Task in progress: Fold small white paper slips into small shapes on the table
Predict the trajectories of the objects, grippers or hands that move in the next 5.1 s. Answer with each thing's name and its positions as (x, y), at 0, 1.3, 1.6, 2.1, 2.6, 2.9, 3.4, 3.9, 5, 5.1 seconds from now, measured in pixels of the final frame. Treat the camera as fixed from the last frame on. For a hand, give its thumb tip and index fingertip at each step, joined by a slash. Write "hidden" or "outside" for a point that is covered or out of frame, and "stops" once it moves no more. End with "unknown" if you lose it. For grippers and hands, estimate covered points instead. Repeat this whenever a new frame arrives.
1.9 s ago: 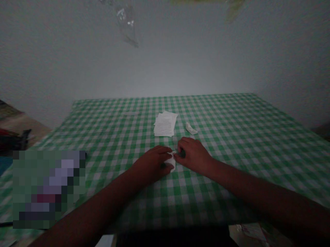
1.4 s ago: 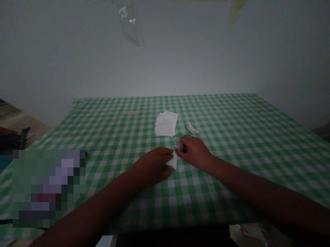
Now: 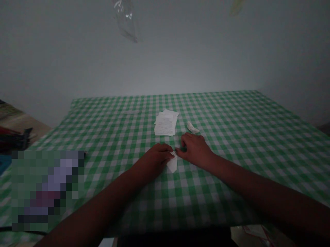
left hand: (168, 159)/(176, 160) (166, 178)/(174, 164) (167, 166)/(176, 159) (142, 122)/(145, 125) (154, 137)/(155, 131) (162, 157)/(166, 147) (170, 170)/(170, 161) (169, 168)/(171, 165) (170, 161)/(169, 162) (170, 160)/(169, 161)
right hand: (177, 148)/(183, 147) (176, 151)/(178, 152) (177, 160)/(173, 156) (178, 172)/(174, 158) (179, 171)/(174, 158) (179, 171)/(173, 159) (180, 170)/(174, 158) (178, 170)/(172, 164) (177, 160)/(176, 158) (177, 163)/(176, 163)

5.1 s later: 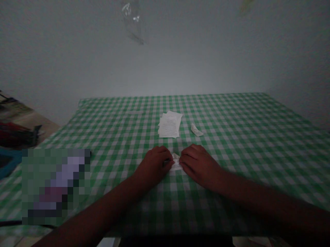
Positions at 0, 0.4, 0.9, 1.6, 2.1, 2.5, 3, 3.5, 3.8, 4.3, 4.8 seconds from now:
folded white paper slip: (176, 162) (175, 153) (175, 154) (174, 157) (178, 159) (178, 159) (181, 158) (182, 160) stops
left hand: (174, 162)/(173, 163) (173, 155)/(173, 157) (172, 156)/(173, 156) (166, 162)/(175, 156) (172, 164)/(178, 161) (171, 164)/(178, 161) (180, 166)/(178, 164) (178, 169)/(178, 165) (178, 168)/(179, 164) stops
right hand: (181, 165)/(179, 165) (181, 173)/(173, 161) (182, 173)/(174, 161) (184, 166)/(177, 161) (179, 167)/(178, 158) (181, 161)/(180, 156) (183, 147)/(186, 145) (186, 146)/(190, 144) (183, 156)/(186, 153) (184, 156)/(187, 152) (185, 154)/(189, 151)

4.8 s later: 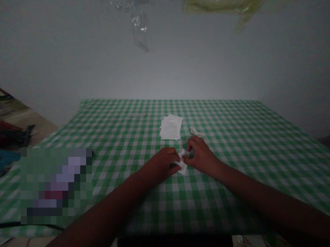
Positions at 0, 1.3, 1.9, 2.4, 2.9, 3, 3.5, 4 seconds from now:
folded white paper slip: (182, 163) (180, 162) (181, 162) (182, 161) (182, 161) (184, 160) (180, 154) (178, 159)
left hand: (180, 169)/(182, 165) (175, 167)/(184, 160) (175, 168)/(183, 160) (175, 168)/(182, 158) (175, 167)/(183, 157) (176, 166)/(183, 157) (172, 153)/(177, 150) (180, 168)/(180, 159)
right hand: (185, 155)/(190, 152) (184, 165)/(186, 160) (184, 163)/(187, 160) (190, 146)/(192, 145) (186, 153)/(188, 151) (188, 150)/(191, 150) (183, 178)/(178, 172) (185, 170)/(181, 164)

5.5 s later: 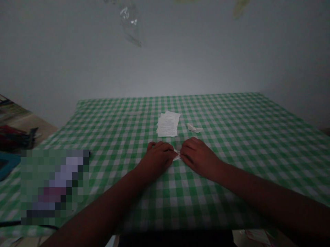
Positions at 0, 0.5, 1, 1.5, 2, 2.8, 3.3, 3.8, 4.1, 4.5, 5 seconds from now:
left hand: (173, 158)/(178, 157) (170, 156)/(178, 153) (167, 157)/(176, 154) (166, 162)/(176, 155) (169, 160)/(176, 155) (169, 160)/(175, 154) (174, 166)/(179, 159) (178, 169)/(181, 158) (178, 170)/(182, 156) (178, 170)/(183, 156) (181, 167)/(182, 157)
right hand: (181, 156)/(181, 156) (182, 170)/(175, 156) (179, 176)/(171, 160) (181, 169)/(173, 159) (181, 169)/(173, 161) (189, 163)/(181, 155) (191, 153)/(190, 152) (188, 161)/(182, 155) (191, 166)/(182, 154) stops

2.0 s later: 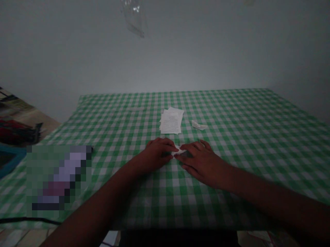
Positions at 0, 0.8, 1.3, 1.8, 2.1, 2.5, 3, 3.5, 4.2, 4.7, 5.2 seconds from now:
folded white paper slip: (177, 152) (179, 151) (181, 153) (182, 158) stops
left hand: (171, 157)/(179, 152) (172, 158)/(179, 152) (177, 164)/(182, 156) (181, 167)/(185, 156) (181, 168)/(186, 154) (182, 168)/(187, 154) (184, 165)/(185, 155) (182, 162)/(184, 154) (183, 162)/(184, 154) (182, 164)/(184, 154) (177, 166)/(186, 157)
right hand: (185, 167)/(176, 158) (193, 161)/(185, 152) (194, 151)/(194, 150) (192, 159)/(185, 153) (194, 165)/(186, 152) (194, 166)/(185, 152) (193, 166)/(184, 152) (187, 157)/(185, 152) (192, 144)/(189, 145) (191, 148)/(194, 144) (183, 166)/(186, 158)

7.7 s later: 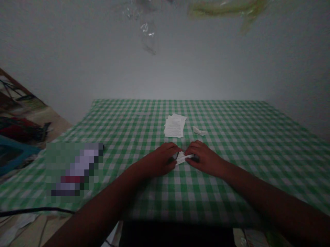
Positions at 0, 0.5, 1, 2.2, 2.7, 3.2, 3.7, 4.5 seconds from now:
left hand: (176, 162)/(184, 153) (175, 156)/(177, 155) (176, 159)/(178, 158) (172, 159)/(175, 159) (171, 159)/(175, 159) (171, 166)/(176, 161) stops

